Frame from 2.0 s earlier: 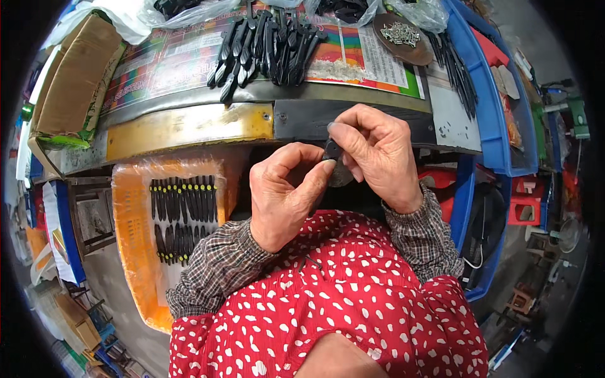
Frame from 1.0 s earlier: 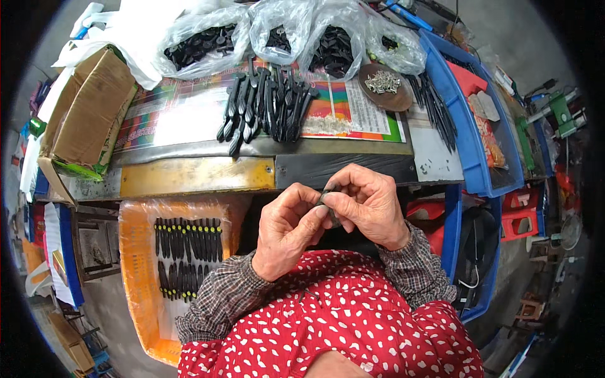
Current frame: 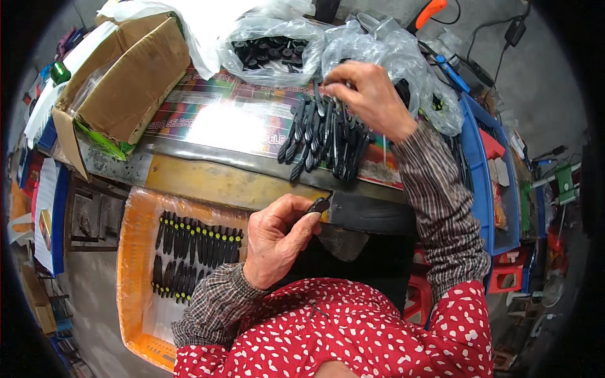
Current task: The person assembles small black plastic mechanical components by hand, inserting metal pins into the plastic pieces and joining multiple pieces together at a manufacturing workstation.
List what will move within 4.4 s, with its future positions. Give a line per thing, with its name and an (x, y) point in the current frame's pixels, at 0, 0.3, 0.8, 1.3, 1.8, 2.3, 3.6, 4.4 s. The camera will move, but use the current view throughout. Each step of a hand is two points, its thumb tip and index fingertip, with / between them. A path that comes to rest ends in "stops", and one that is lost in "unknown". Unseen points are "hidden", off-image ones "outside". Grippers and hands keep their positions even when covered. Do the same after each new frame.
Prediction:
black plastic compass leg with round hinge: (319, 206) (319, 209) (319, 209) (320, 213) (359, 235) (370, 242) (347, 255) (366, 260)
black plastic short arm with round hinge: hidden hidden hidden (348, 140) (385, 218) (385, 232) (375, 245) (375, 253)
left hand: (316, 217)/(317, 210) (312, 218)/(314, 212) (313, 219)/(315, 212) (315, 222)/(318, 217) (352, 243)/(354, 241) (365, 248)/(366, 248) (353, 258)/(354, 250) (366, 262)/(364, 264)
right hand: (332, 87)/(331, 81) (302, 58)/(300, 54) (296, 54)/(297, 49) (357, 136)/(347, 131) (395, 216)/(387, 206) (395, 227)/(385, 220) (379, 246)/(373, 239) (379, 244)/(373, 244)

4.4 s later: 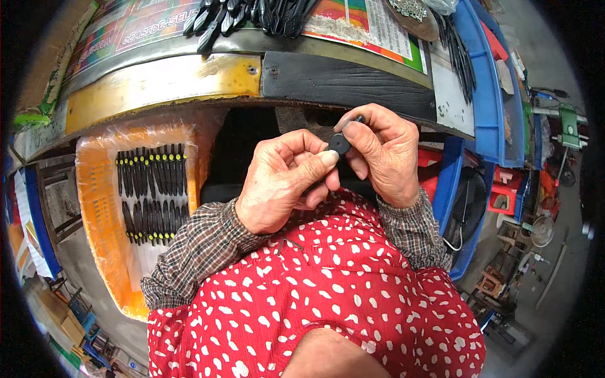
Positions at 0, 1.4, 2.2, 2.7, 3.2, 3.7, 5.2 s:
black plastic compass leg with round hinge: (331, 151) (323, 110) (321, 104) (324, 104) (330, 108) (319, 110) (320, 117)
black plastic short arm with round hinge: (343, 140) (339, 100) (335, 93) (337, 92) (343, 96) (334, 96) (341, 96)
small metal pin: hidden hidden hidden hidden (351, 107) (337, 107) hidden
left hand: (331, 154)/(329, 158) (324, 119)/(322, 117) (322, 112)/(320, 114) (323, 109)/(320, 114) (329, 114)/(326, 119) (323, 119)/(321, 119) (327, 125)/(324, 126)
right hand: (347, 125)/(340, 127) (423, 43)/(426, 36) (402, 31)/(412, 18) (411, 34)/(415, 30) (357, 119)/(365, 106) (342, 117)/(353, 106) (332, 112)/(328, 104)

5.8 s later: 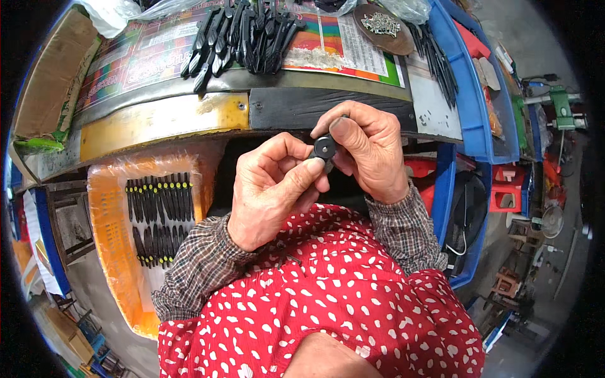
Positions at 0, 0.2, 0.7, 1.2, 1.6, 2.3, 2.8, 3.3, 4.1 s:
black plastic compass leg with round hinge: (315, 155) (318, 156) (304, 149) (303, 150) (303, 152) (300, 154) (313, 132) (304, 119) (304, 121)
black plastic short arm with round hinge: (325, 144) (329, 145) (319, 129) (318, 131) (317, 133) (329, 132) (327, 120) (316, 107) (317, 108)
left hand: (318, 162)/(315, 162) (321, 162)/(318, 163) (308, 156)/(307, 154) (308, 156)/(306, 154) (308, 158)/(306, 158) (312, 159)/(310, 133) (312, 141)/(310, 127) (302, 128)/(302, 112) (302, 130)/(300, 116)
right hand: (331, 121)/(322, 129) (332, 118)/(325, 139) (314, 137)/(310, 129) (314, 142)/(313, 136) (311, 143)/(310, 137) (329, 126)/(330, 123) (384, 62)/(380, 59) outside (378, 0)/outside

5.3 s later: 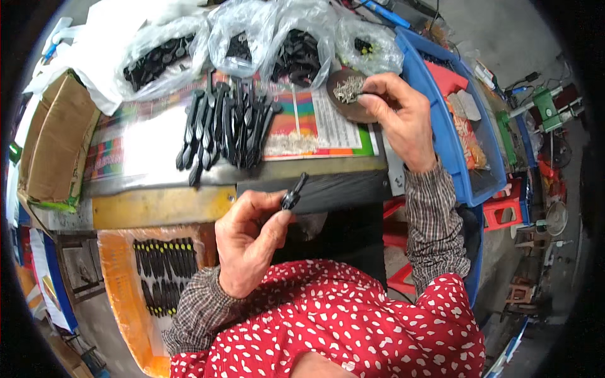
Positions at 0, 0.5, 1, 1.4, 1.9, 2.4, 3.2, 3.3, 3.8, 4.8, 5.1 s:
black plastic compass leg with round hinge: (286, 204) (288, 212) (285, 215) (284, 215) (284, 218) (286, 221) (284, 227) (285, 227) (286, 226) (283, 224) (279, 225)
black plastic short arm with round hinge: (295, 192) (296, 199) (292, 203) (292, 203) (293, 205) (295, 208) (296, 211) (297, 212) (297, 211) (293, 209) (290, 209)
round black cap with yellow center: hidden (320, 195) (310, 210) (312, 212) (301, 222) (297, 223) (294, 225) (295, 226) (296, 224) (293, 222) (288, 224)
left hand: (285, 216)/(283, 203) (285, 222)/(283, 212) (281, 224)/(283, 215) (280, 225)/(281, 215) (282, 228)/(282, 217) (284, 232)/(286, 221) (284, 236)/(283, 225) (285, 237)/(283, 225) (286, 235)/(285, 223) (283, 234)/(282, 220) (280, 235)/(278, 221)
right hand: (364, 100)/(366, 90) (323, 203)/(324, 185) (313, 216)/(311, 196) (314, 223)/(310, 203) (304, 227)/(302, 214) (301, 227)/(302, 210) (300, 225)/(309, 186) (299, 226)/(309, 185) (301, 224)/(306, 190) (295, 227)/(297, 193) (293, 223)/(302, 190)

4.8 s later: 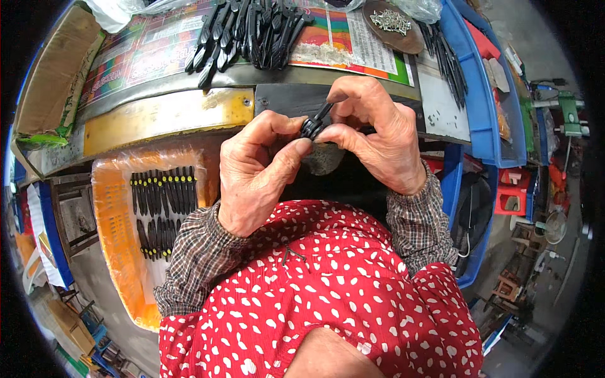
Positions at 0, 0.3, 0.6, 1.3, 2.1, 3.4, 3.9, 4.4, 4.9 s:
black plastic compass leg with round hinge: (305, 133) (302, 132) (303, 131) (298, 130) (297, 135) (294, 128) (300, 130) (291, 126) (290, 130)
black plastic short arm with round hinge: (320, 115) (318, 114) (318, 111) (313, 111) (315, 116) (309, 107) (316, 110) (305, 106) (304, 108)
round black cap with yellow center: (319, 131) (314, 131) (314, 129) (310, 129) (312, 132) (306, 127) (313, 130) (304, 126) (305, 125)
left hand: (305, 146)/(304, 130) (303, 145)/(301, 128) (300, 143)/(301, 130) (294, 143)/(297, 128) (293, 150)/(292, 124) (293, 142)/(291, 122) (297, 144)/(296, 123) (287, 139)/(290, 125) (284, 142)/(289, 125)
right hand: (320, 138)/(329, 93) (319, 132)/(335, 92) (317, 127)/(330, 101) (314, 129)/(330, 95) (319, 139)/(330, 89) (310, 140)/(314, 114) (317, 132)/(321, 100) (309, 138)/(317, 111) (305, 139)/(317, 110)

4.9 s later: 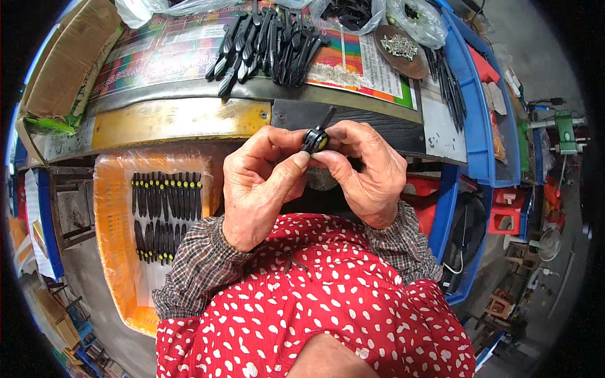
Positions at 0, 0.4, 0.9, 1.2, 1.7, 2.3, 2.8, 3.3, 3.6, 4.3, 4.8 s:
black plastic compass leg with round hinge: (307, 146) (306, 146) (306, 145) (306, 144) (305, 145) (304, 144) (302, 138) (298, 146) (299, 148) (296, 144) (290, 141)
black plastic short arm with round hinge: (321, 127) (320, 126) (320, 123) (319, 121) (322, 122) (319, 121) (315, 122) (312, 125) (314, 126) (311, 123) (303, 117)
round black cap with yellow center: (321, 143) (320, 142) (320, 137) (320, 134) (321, 134) (317, 134) (315, 136) (310, 141) (311, 143) (309, 137) (303, 128)
left hand: (301, 156)/(306, 141) (300, 156)/(307, 138) (300, 157)/(304, 137) (300, 155)/(304, 135) (299, 158)/(304, 137) (299, 155)/(303, 135) (294, 155)/(298, 136) (293, 157)/(297, 136) (294, 160)/(297, 138) (291, 159)/(294, 137) (287, 152)/(287, 133)
right hand: (320, 155)/(334, 130) (317, 153)/(334, 128) (311, 147)/(331, 132) (309, 140)/(329, 134) (308, 142)/(333, 123) (309, 138)/(328, 133) (298, 145)/(328, 87) (315, 122)/(351, 69) (316, 123)/(353, 69) (303, 143)/(331, 95) (292, 137)/(318, 130)

